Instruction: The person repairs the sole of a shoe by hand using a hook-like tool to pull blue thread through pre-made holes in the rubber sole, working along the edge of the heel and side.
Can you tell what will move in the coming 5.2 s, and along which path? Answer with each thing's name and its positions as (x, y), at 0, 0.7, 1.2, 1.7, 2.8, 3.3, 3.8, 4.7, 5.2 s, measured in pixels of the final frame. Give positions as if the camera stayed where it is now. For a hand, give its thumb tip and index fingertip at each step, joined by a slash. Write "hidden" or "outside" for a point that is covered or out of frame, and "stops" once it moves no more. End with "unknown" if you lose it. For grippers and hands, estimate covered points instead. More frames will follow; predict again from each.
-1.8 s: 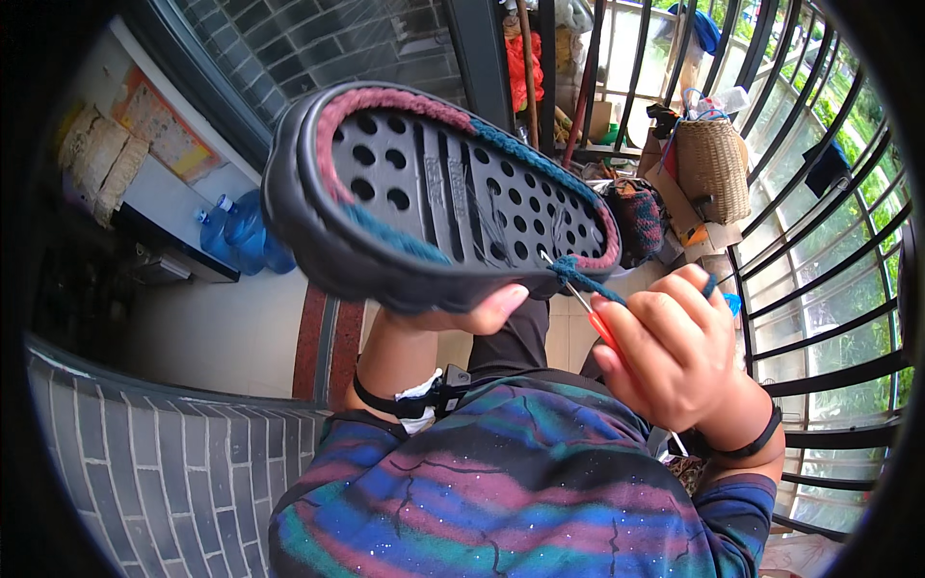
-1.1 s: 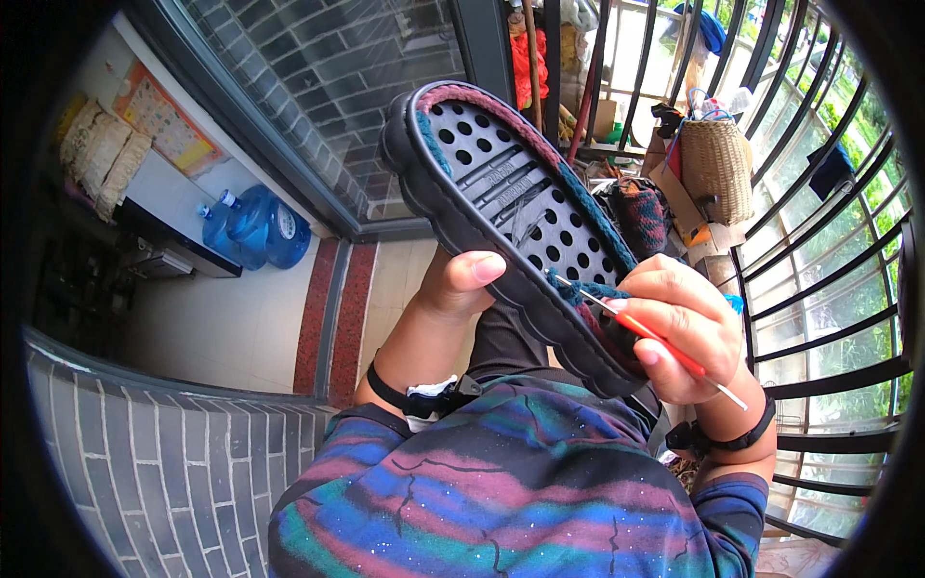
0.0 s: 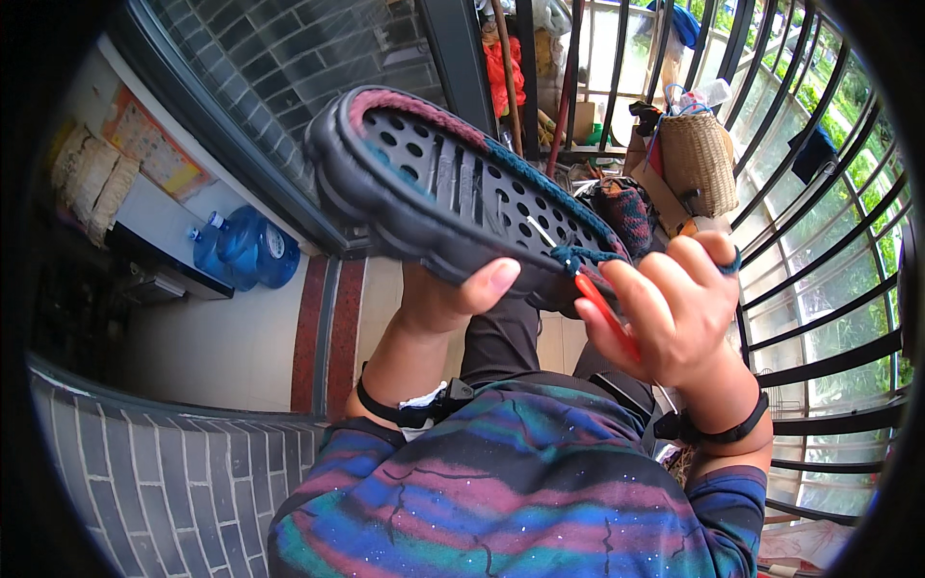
black rubber shoe sole with yarn edging: (470, 202) (532, 358) (522, 365) (532, 334) (426, 310) (439, 324) (440, 317) (446, 260) (464, 263)
red-handled hook tool: (607, 315) (600, 406) (640, 348) (605, 370) (650, 355) (652, 350) (638, 356) (583, 354) (579, 371)
teal blue yarn strand: (596, 256) (565, 359) (563, 349) (547, 329) (577, 353) (577, 349) (568, 332) (573, 253) (673, 244)
left hand: (498, 264)/(498, 195) (505, 258)/(598, 278) (492, 289)/(589, 280) (479, 266)/(567, 226) (368, 402)/(365, 202) (333, 358)/(321, 189) (364, 221)/(409, 98) (403, 274)/(428, 134) (445, 303)/(450, 169)
right hand: (584, 301)/(619, 274) (576, 397)/(580, 367) (650, 342)/(598, 381) (582, 378)/(599, 348) (622, 378)/(603, 363) (621, 384)/(616, 362) (596, 375)/(596, 351) (561, 320)/(591, 263) (567, 283)/(572, 252)

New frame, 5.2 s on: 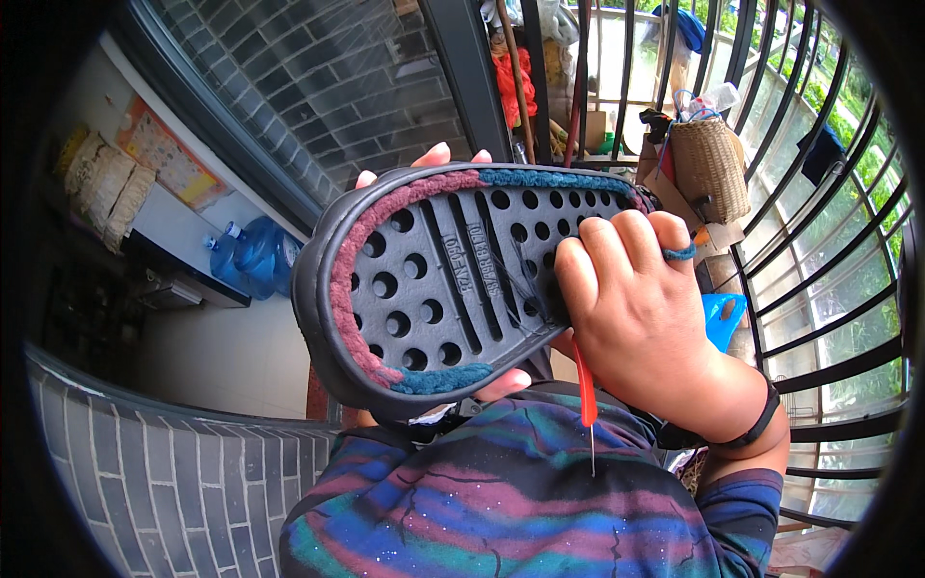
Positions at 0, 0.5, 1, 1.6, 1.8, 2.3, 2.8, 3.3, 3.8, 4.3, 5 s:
black rubber shoe sole with yarn edging: (474, 275) (470, 252) (447, 237) (495, 266) (495, 268) (483, 241) (507, 248) (505, 231) (543, 353) (537, 353) (502, 261)
red-handled hook tool: (585, 379) (595, 348) (632, 367) (651, 329) (638, 370) (609, 345) (615, 373) (616, 340) (593, 404) (636, 394) (626, 373)
teal blue yarn strand: (676, 253) (591, 297) (574, 309) (571, 318) (581, 318) (594, 276) (586, 275) (598, 280) (556, 359) (558, 351) (581, 312)
left hand: (456, 313)/(460, 185) (487, 336)/(476, 200) (437, 330)/(456, 218) (446, 297)/(492, 186) (449, 291)/(491, 183) (471, 311)/(473, 177) (523, 338)/(523, 199) (463, 227)/(498, 174) (491, 241)/(590, 242) (472, 238)/(581, 245) (408, 264)/(484, 169)
right hand: (574, 293)/(578, 263) (581, 343)/(597, 312) (593, 361)/(589, 328) (621, 331)/(594, 328) (588, 381)/(590, 325) (583, 348)/(614, 285) (579, 343)/(604, 262) (592, 320)/(608, 292) (562, 388)/(563, 362) (588, 411)/(567, 378) (583, 407)/(623, 315)

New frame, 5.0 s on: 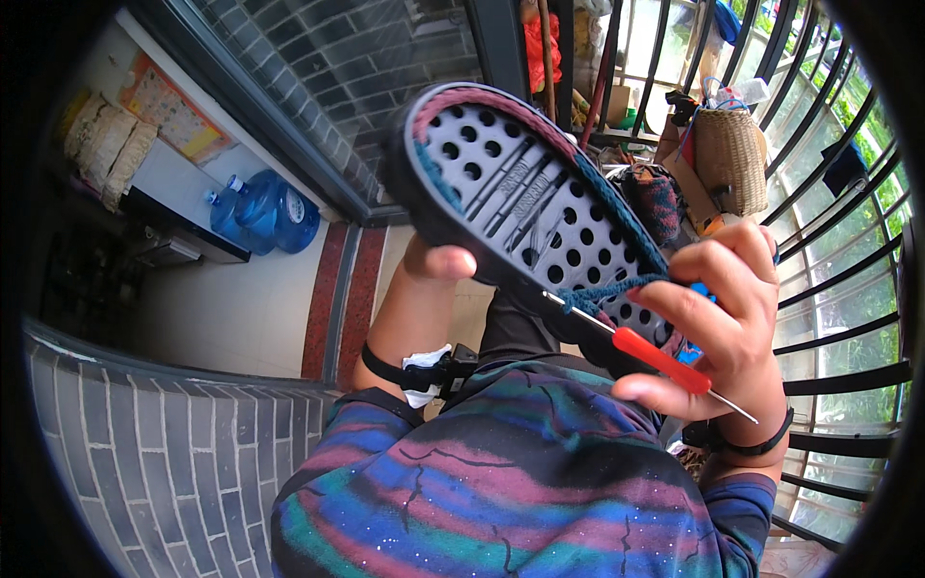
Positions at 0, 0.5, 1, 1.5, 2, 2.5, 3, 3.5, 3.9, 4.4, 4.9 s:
black rubber shoe sole with yarn edging: (532, 224) (494, 256) (480, 310) (472, 283) (492, 271) (511, 221) (508, 222) (522, 222) (503, 207) (508, 237) (539, 248)
red-handled hook tool: (661, 360) (713, 343) (708, 346) (701, 373) (679, 352) (629, 372) (639, 349) (638, 365) (643, 340) (689, 350) (661, 380)
teal blue yarn strand: (619, 288) (636, 318) (627, 347) (623, 335) (614, 298) (635, 310) (613, 200) (596, 223) (655, 269) (594, 316) (600, 302)
left hand: (431, 219)/(516, 124) (354, 115)/(500, 73) (355, 198)/(525, 161) (358, 126)/(504, 101) (395, 131)/(493, 92) (515, 311)/(552, 209) (470, 242)/(505, 159) (547, 313)/(573, 228) (549, 299)/(566, 213) (458, 285)/(504, 149) (476, 252)/(543, 155)
right hand: (613, 392)/(662, 297) (677, 357)/(664, 331) (674, 368)/(663, 355) (650, 393)/(645, 352) (636, 348)/(640, 326) (612, 336)/(627, 323) (592, 303)/(622, 207) (591, 314)/(595, 216) (614, 317)/(662, 233) (651, 355)/(613, 333) (607, 372)/(608, 315)

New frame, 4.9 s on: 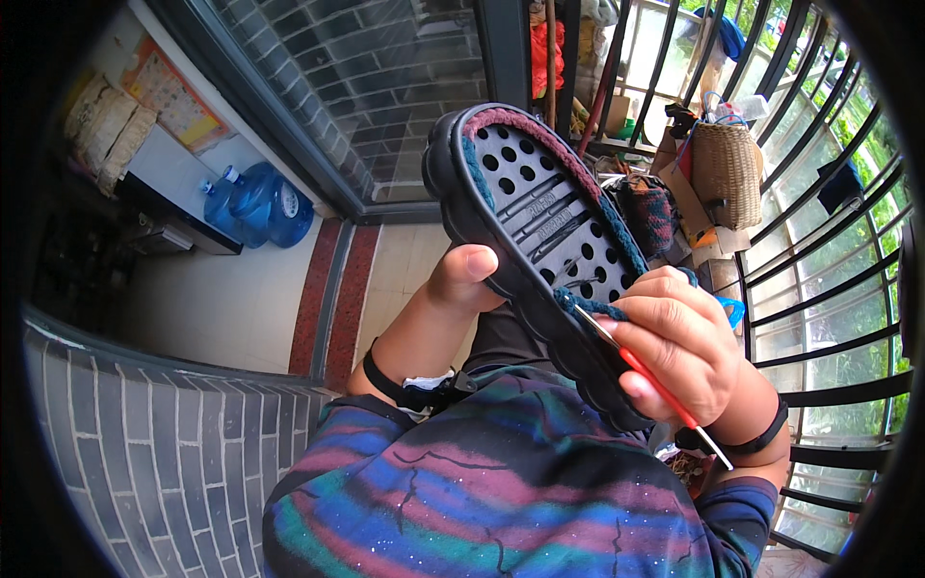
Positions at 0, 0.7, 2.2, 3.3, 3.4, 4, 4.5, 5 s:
black rubber shoe sole with yarn edging: (542, 253) (538, 207) (537, 213) (582, 345) (581, 345) (578, 362) stops
red-handled hook tool: (658, 386) (634, 330) (643, 325) (625, 398) (625, 398) (631, 406) stops
teal blue yarn strand: (601, 308) (629, 238) (645, 235) (619, 371) (618, 371) (618, 380) stops
left hand: (482, 254)/(549, 161) (532, 269)/(551, 152) (575, 316)/(612, 219) (594, 271)/(606, 273) (599, 286)/(614, 288) (601, 352)/(646, 344) (597, 361)/(642, 355) (590, 358)/(611, 360)
right hand: (605, 377)/(609, 321) (608, 349)/(642, 239) (610, 295)/(654, 230) (608, 387)/(635, 372) (609, 386)/(633, 371) (625, 385)/(635, 372) (631, 388)/(639, 376) (631, 394)/(643, 383)

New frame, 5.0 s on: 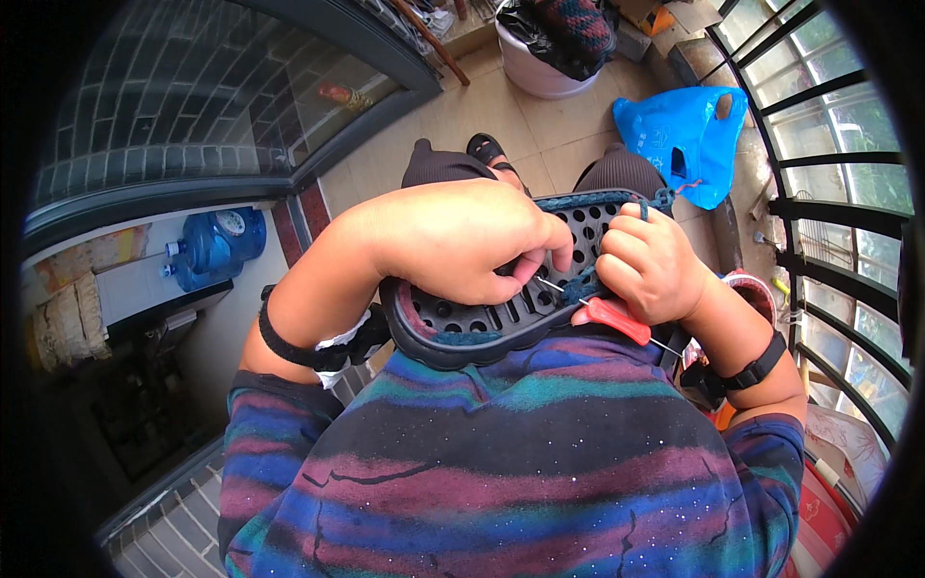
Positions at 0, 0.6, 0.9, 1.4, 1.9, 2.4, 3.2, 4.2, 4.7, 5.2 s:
black rubber shoe sole with yarn edging: (513, 282) (511, 238) (451, 204) (354, 160) hidden hidden (389, 234) (394, 316) (313, 217) (183, 356)
red-handled hook tool: (617, 321) (620, 297) (621, 285) (587, 272) (586, 270) (554, 195) (524, 332) (475, 397) (526, 408) (664, 402)
teal blue yarn strand: (587, 283) (594, 256) (581, 228) (552, 181) (538, 170) (515, 110) (420, 214) (405, 318) (411, 258) (482, 344)
left hand: (513, 281)/(551, 268) (450, 310)/(459, 241) (409, 365)/(275, 67) (357, 410)/(226, 87) unknown
right hand: (607, 293)/(619, 274) (574, 295)/(626, 258) (554, 277)/(619, 241) (524, 275)/(591, 202) (539, 244)/(553, 194) (504, 239)/(539, 168) (482, 309)/(460, 258) (453, 391)/(449, 348) (470, 443)/(500, 272) (637, 418)/(558, 381)

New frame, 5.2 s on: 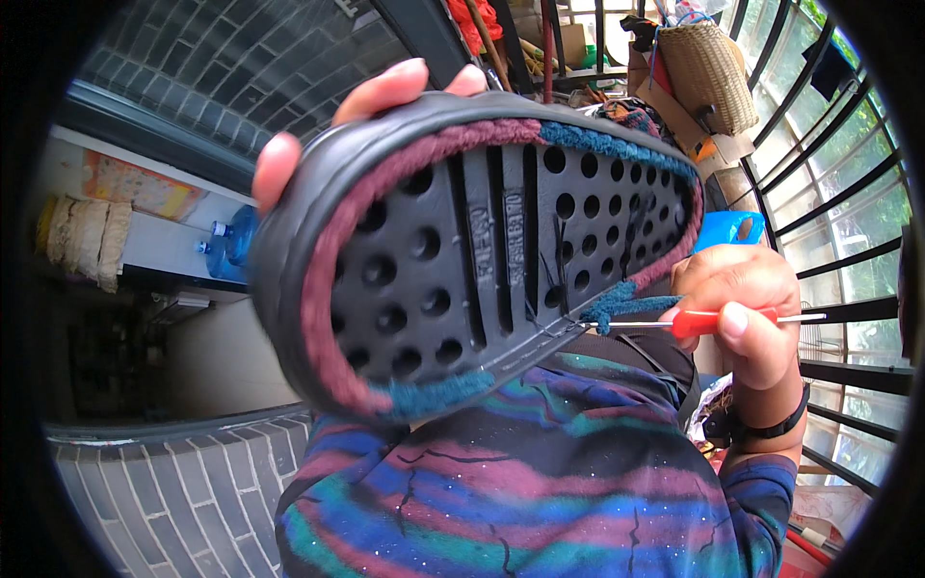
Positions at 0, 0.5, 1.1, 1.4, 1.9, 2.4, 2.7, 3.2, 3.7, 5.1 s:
black rubber shoe sole with yarn edging: (488, 249) (487, 293) (479, 271) (450, 294) (469, 249) (480, 221) (467, 208) (478, 202) (482, 208) (516, 200)
red-handled hook tool: (724, 322) (720, 319) (719, 358) (708, 372) (669, 385) (656, 368) (634, 353) (653, 339) (701, 371) (665, 339)
teal blue yarn strand: (643, 303) (637, 317) (645, 316) (634, 318) (645, 324) (599, 208) (592, 177) (625, 209) (618, 290) (633, 252)
left hand: (230, 221)/(318, 56) (186, 346)/(350, 89) (229, 326)/(291, 117) (218, 310)/(247, 130) (282, 383)/(258, 129) (522, 409)/(303, 112) (529, 426)/(279, 125) (535, 352)/(316, 106) (470, 338)/(449, 140) (482, 294)/(485, 121)
right hand: (715, 327)/(674, 327) (702, 328)/(694, 337) (676, 378)/(669, 336) (657, 402)/(658, 341) (630, 374)/(650, 350) (587, 314)/(622, 210) (588, 284)/(604, 183) (623, 278)/(635, 191) (642, 354)/(629, 309) (628, 309)/(648, 261)

